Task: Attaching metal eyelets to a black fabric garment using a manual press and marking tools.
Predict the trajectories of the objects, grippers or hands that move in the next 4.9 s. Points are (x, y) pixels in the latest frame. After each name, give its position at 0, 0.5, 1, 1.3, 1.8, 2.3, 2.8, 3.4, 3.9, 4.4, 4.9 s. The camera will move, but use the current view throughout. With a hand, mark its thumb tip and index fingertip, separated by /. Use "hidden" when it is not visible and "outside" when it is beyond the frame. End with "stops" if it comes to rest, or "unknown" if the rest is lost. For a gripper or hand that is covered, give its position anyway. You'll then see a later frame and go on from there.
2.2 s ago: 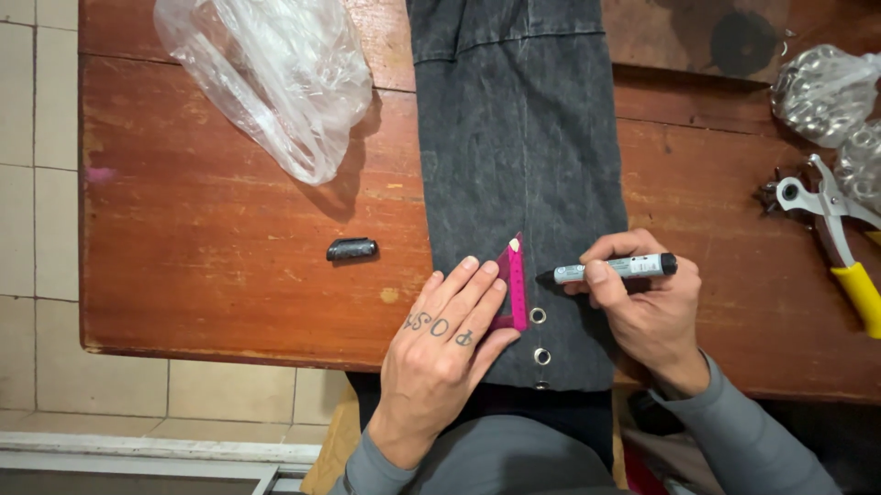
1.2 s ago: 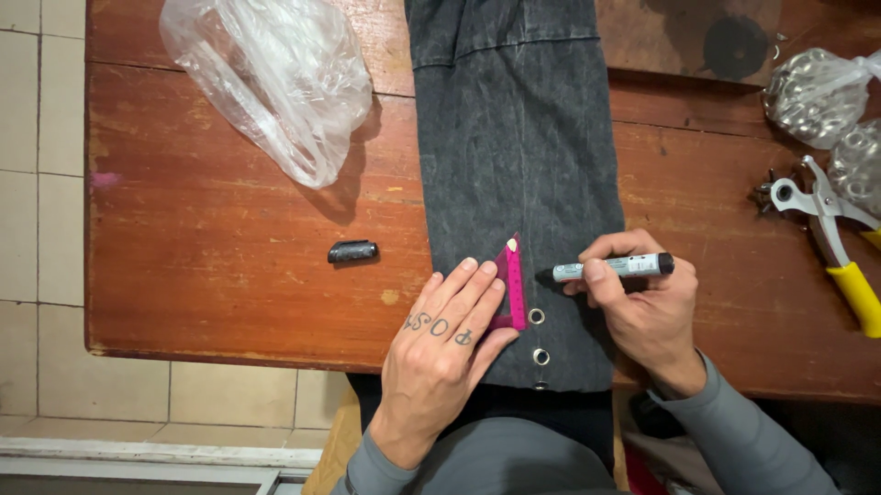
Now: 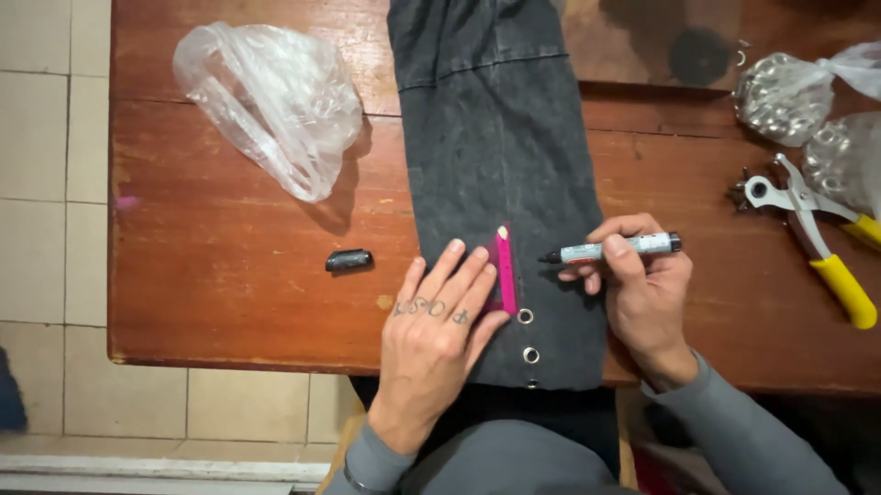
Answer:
black marker pen: (613, 249) (607, 249) (605, 249) (605, 247) (603, 248) (609, 239) (596, 199) (575, 225) (573, 229) (594, 209) (594, 202)
pink triangle ruler: (500, 276) (501, 255) (498, 250) (498, 248) (499, 249) (500, 251) (498, 252) (495, 248) (496, 250) (496, 248) (491, 204)
left hand: (503, 315)/(492, 269) (502, 295)/(491, 249) (501, 289)/(491, 244) (499, 290)/(489, 241) unknown
right hand: (615, 233)/(600, 235) (606, 234)/(592, 236) (608, 233)/(593, 236) (606, 235)/(591, 238) (603, 234)/(587, 236) (602, 226)/(590, 228) (599, 183)/(586, 188) (558, 215)/(557, 215) (554, 219)/(555, 219) (573, 202)/(570, 204) (588, 186)/(579, 194)

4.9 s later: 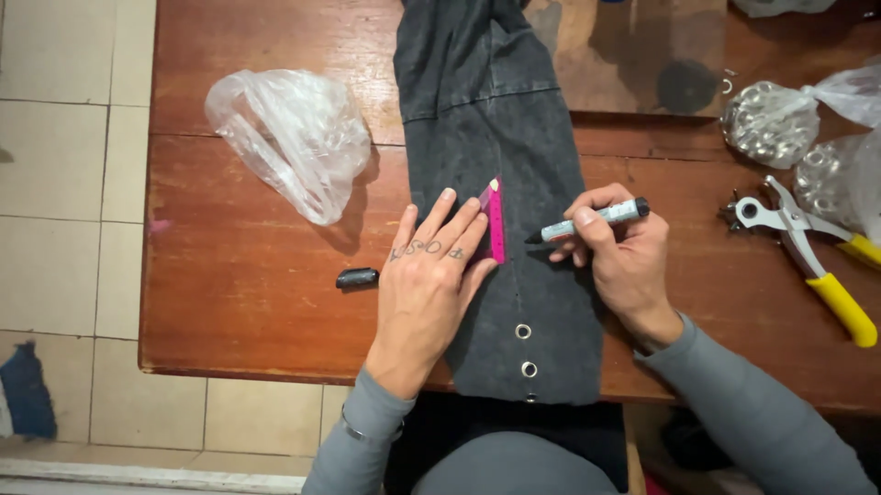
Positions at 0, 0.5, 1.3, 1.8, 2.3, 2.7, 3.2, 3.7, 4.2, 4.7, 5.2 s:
black marker pen: (589, 223) (589, 222) (591, 220) (589, 219) (572, 210) (566, 213) (594, 197) (579, 203) (595, 104) (581, 180) (570, 231)
pink triangle ruler: (490, 226) (492, 235) (493, 234) (492, 235) (491, 235) (492, 235) (491, 233) (481, 236) (477, 237) (484, 236) (485, 268)
right hand: (583, 207)/(575, 215) (586, 205)/(576, 215) (588, 202)/(577, 212) (585, 203)/(574, 213) (560, 195)/(555, 199) (550, 202)/(548, 202) (591, 180)/(580, 188) (581, 194)/(569, 195) (554, 138)/(543, 109) (551, 189)/(558, 160) (523, 293)/(533, 218)

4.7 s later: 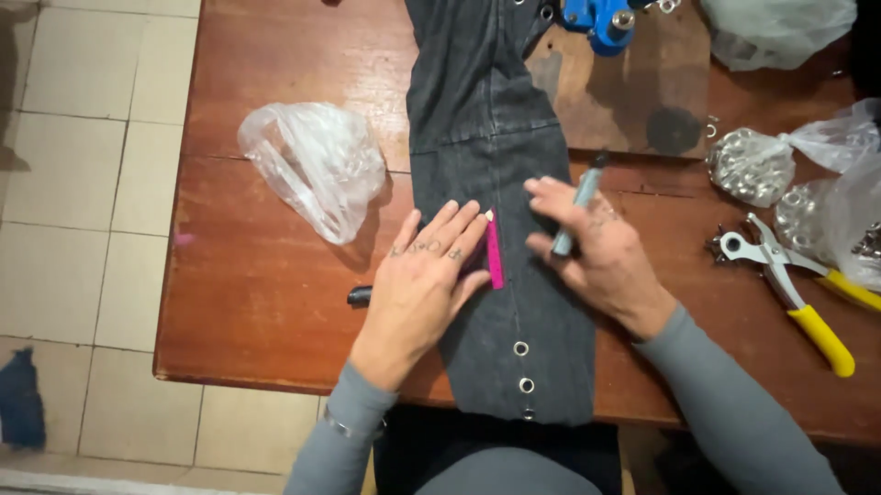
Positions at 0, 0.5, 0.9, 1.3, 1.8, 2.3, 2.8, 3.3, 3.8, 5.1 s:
black marker pen: (580, 206) (569, 254) (567, 226) (573, 223) stops
pink triangle ruler: (487, 256) (488, 287) (490, 289) (487, 289) (502, 244) (486, 248) (489, 249) stops
black denim garment: (496, 203) (497, 226) stops
left hand: (486, 274)/(485, 216) (484, 314)/(482, 253) (490, 316)/(485, 253) (483, 325)/(480, 271) (494, 276)/(480, 244) (493, 291)/(494, 239) (495, 284)/(491, 234) stops
right hand: (552, 214)/(559, 187) (524, 312)/(534, 240) (524, 276)/(540, 224) (528, 319)/(535, 225) (530, 318)/(532, 222) (531, 313)/(537, 219) (527, 311)/(531, 221) (529, 314)/(533, 221) stops

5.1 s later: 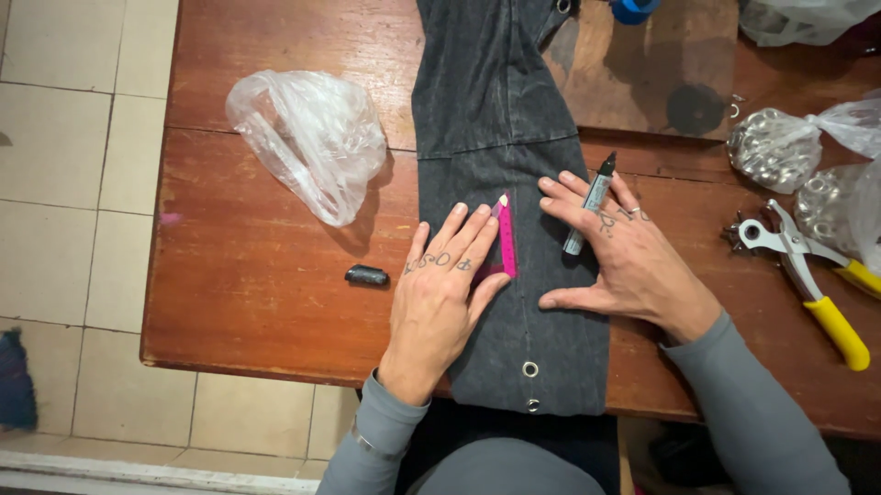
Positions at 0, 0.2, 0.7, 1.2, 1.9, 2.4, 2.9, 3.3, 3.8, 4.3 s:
black marker pen: (591, 206) (626, 203) (586, 201) (579, 203) (574, 205) (573, 207) (570, 208) (567, 206) (607, 168) (565, 173)
right hand: (541, 308)/(546, 203) (554, 309)/(561, 206) (609, 194)/(575, 151) (569, 190)/(572, 195) (562, 190)/(565, 197) (561, 193)/(563, 199) (557, 195)/(561, 202) (552, 194)/(559, 200) (603, 172)/(593, 148) (546, 216)/(537, 176)

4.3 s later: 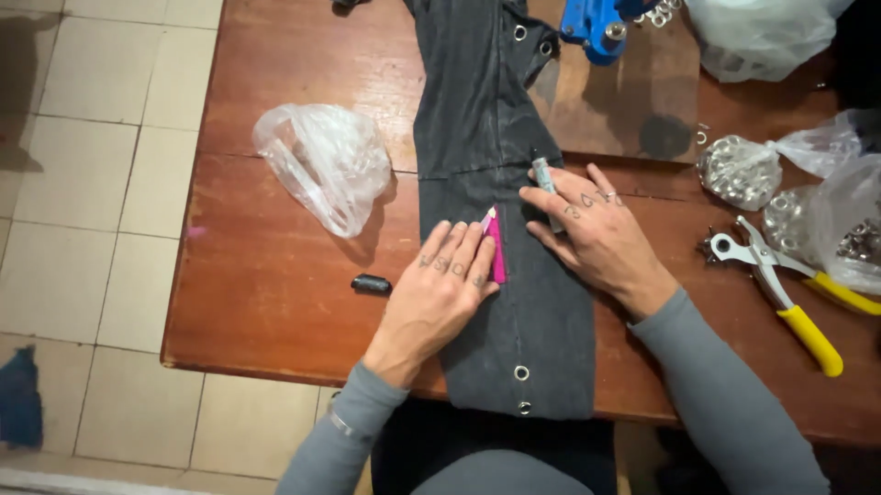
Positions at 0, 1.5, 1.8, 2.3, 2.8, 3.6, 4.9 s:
black marker pen: (548, 193) (548, 195) (548, 196) (551, 197) (548, 221) (547, 219) (583, 189)
pink triangle ruler: (489, 250) (477, 223) (471, 212) (488, 229) (491, 227) (488, 221) (481, 220)
left hand: (490, 287)/(483, 236) (479, 259)/(483, 208) (477, 252)/(472, 211) (492, 271)/(492, 226) (489, 262)/(492, 212) (489, 256)/(489, 209) (491, 254)/(464, 183)
right hand: (532, 231)/(523, 195) (529, 235)/(526, 188) (528, 241)/(523, 192) (533, 240)/(530, 194) (524, 282)/(522, 219) (524, 282)/(522, 217) (552, 210)/(552, 174)

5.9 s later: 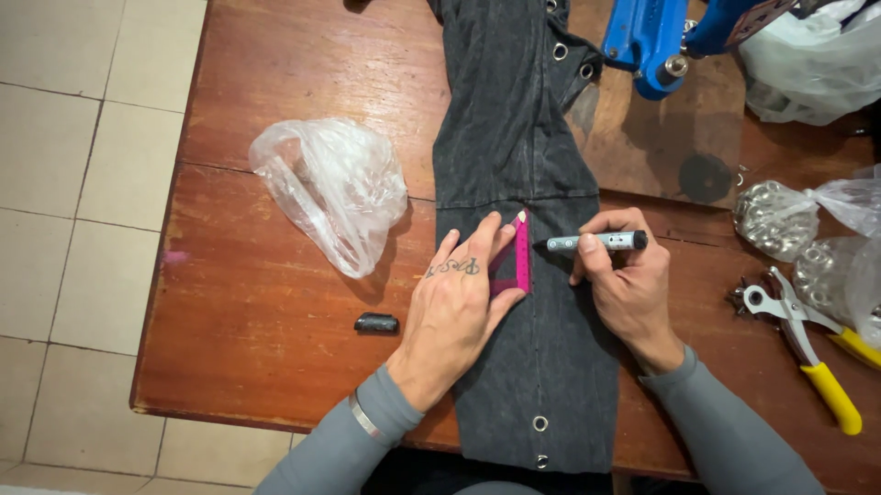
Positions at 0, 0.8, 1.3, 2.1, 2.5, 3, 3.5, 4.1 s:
black marker pen: (592, 242) (653, 219) (668, 251) (587, 231) (589, 223) (588, 216) (610, 214) (582, 232)
pink triangle ruler: (512, 260) (513, 268) (510, 281) (505, 231) (511, 225) (507, 218) stops
left hand: (519, 296)/(497, 218) (519, 306)/(507, 226) (520, 307)/(509, 237) (513, 243)/(502, 192) (506, 230)/(516, 192) (501, 236)/(507, 200) (504, 251)/(511, 200) (503, 251)/(510, 201)
right hand: (586, 235)/(587, 232) (671, 229)/(658, 203) (653, 258)/(658, 222) (565, 268)/(574, 227) (566, 257)/(571, 217) (567, 250)/(570, 210) (570, 253)/(574, 216) (579, 236)/(596, 220)

